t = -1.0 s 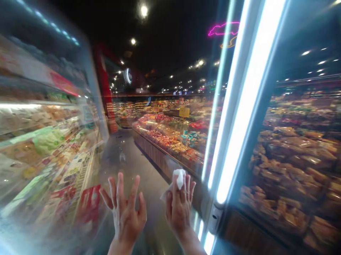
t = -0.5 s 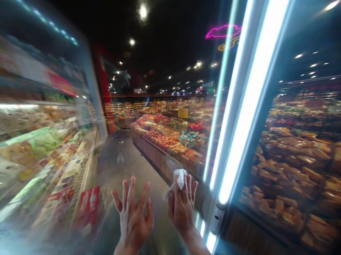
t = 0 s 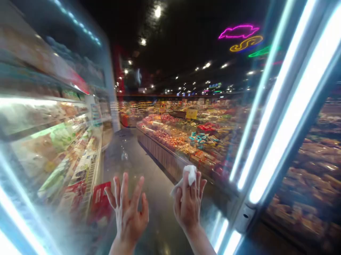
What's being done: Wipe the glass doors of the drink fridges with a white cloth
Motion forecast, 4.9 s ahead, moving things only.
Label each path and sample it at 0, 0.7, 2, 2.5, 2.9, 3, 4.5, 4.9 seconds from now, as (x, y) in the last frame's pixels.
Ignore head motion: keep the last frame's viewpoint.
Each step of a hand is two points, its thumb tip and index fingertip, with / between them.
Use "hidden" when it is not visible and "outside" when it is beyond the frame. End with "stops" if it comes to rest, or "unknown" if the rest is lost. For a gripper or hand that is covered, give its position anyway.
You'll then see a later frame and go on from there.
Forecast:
white cloth: (188, 177) (126, 192) (201, 174) (204, 176) (204, 174) (212, 171) (149, 175) (173, 171)
left hand: (140, 193)/(142, 178) (99, 204)/(94, 188) (151, 192)/(150, 177) (171, 193)/(179, 177) (164, 192)/(170, 175) (157, 191)/(162, 175) (100, 204)/(92, 186) (120, 199)/(115, 183)
right hand: (180, 187)/(188, 174) (130, 201)/(123, 189) (185, 187)/(192, 173) (199, 188)/(206, 173) (199, 185)/(207, 170) (195, 184)/(205, 170) (136, 189)/(140, 176) (163, 183)/(165, 172)

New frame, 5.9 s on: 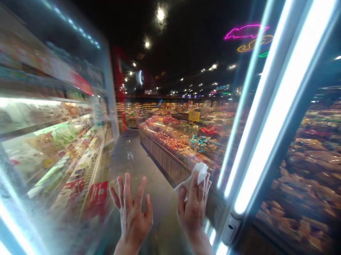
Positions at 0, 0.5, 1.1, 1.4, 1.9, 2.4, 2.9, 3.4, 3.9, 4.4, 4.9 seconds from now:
white cloth: (198, 175) (163, 178) (115, 186) (125, 180) (137, 179) (172, 181) (187, 185) (193, 181) (143, 180) (113, 184) (126, 181)
left hand: (143, 195)/(144, 178) (124, 194)/(122, 178) (91, 199)/(88, 182) (84, 202)/(81, 185) (100, 198)/(98, 181) (135, 197)/(136, 179) (156, 200)/(159, 182) (138, 199)/(137, 183) (101, 201)/(95, 183) (84, 206)/(80, 187) (100, 201)/(93, 183)
right hand: (181, 189)/(193, 175) (146, 196)/(161, 178) (107, 201)/(115, 184) (108, 197)/(116, 182) (126, 194)/(134, 180) (161, 195)/(173, 180) (179, 199)/(191, 183) (173, 193)/(189, 178) (129, 196)/(138, 180) (105, 199)/(109, 183) (120, 196)/(125, 180)

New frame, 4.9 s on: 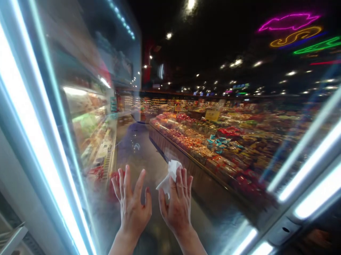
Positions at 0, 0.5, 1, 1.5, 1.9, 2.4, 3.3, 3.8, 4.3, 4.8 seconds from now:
white cloth: (172, 172) (225, 174) (236, 178) (255, 180) (159, 188) (149, 185) (175, 191) (237, 194) (241, 201) (218, 207)
left hand: (144, 188)/(144, 171) (179, 187)/(185, 171) (199, 191)/(208, 176) (188, 191)/(196, 175) (149, 192)/(152, 176) (123, 196)/(121, 179) (156, 196)/(159, 180) (189, 198)/(200, 184) (218, 215)/(228, 200) (194, 218)/(199, 203)
right hand: (164, 186)/(176, 171) (201, 187)/(220, 173) (223, 191)/(245, 178) (221, 191)/(243, 179) (161, 202)/(160, 190) (143, 200)/(144, 186) (174, 203)/(173, 192) (215, 204)/(232, 193) (227, 209)/(246, 199) (200, 219)/(211, 208)

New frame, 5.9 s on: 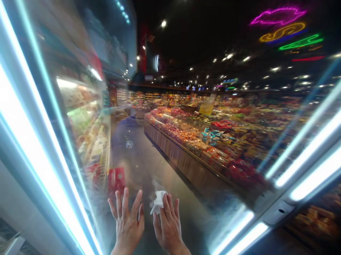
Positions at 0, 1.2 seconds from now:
white cloth: (159, 200) (225, 186)
left hand: (139, 206)/(141, 193) (196, 199)/(208, 189)
right hand: (156, 214)/(153, 205) (214, 198)/(222, 186)

